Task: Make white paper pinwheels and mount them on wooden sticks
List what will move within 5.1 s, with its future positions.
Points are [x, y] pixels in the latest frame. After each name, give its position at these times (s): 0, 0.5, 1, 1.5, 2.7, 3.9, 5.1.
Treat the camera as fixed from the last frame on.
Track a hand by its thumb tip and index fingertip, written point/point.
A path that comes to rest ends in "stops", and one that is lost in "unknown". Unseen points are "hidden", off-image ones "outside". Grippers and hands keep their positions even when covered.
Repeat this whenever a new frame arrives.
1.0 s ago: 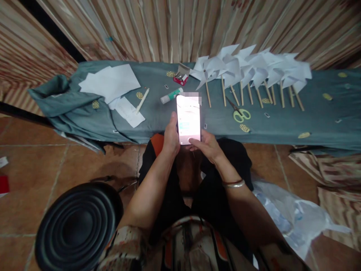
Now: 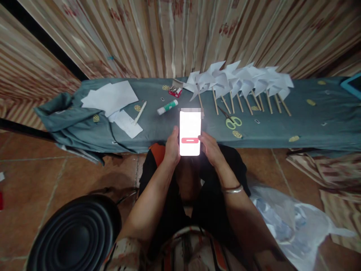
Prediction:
right hand: [197, 137]/[191, 134] [196, 141]/[190, 133] [195, 143]/[190, 134] [193, 141]/[189, 134] [199, 136]/[194, 137] [202, 135]/[198, 132] [201, 132]/[199, 132]

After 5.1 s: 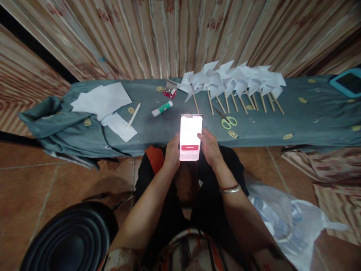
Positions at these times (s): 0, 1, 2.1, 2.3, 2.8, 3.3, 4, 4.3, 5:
smartphone with lit screen: [191, 138] [188, 136] [188, 136] [188, 136] [188, 136] [188, 136] [183, 134] stops
left hand: [180, 131]/[186, 136] [176, 129]/[184, 132] [177, 129]/[184, 133] [177, 128]/[184, 132] [177, 129]/[184, 132] [177, 129]/[184, 132] [170, 127]/[179, 128] stops
right hand: [197, 134]/[194, 134] [195, 141]/[190, 137] [196, 140]/[190, 139] [196, 140]/[190, 139] [196, 140]/[190, 138] [196, 141]/[190, 138] [192, 145]/[188, 144] [190, 147]/[188, 148] [190, 148]/[186, 147]

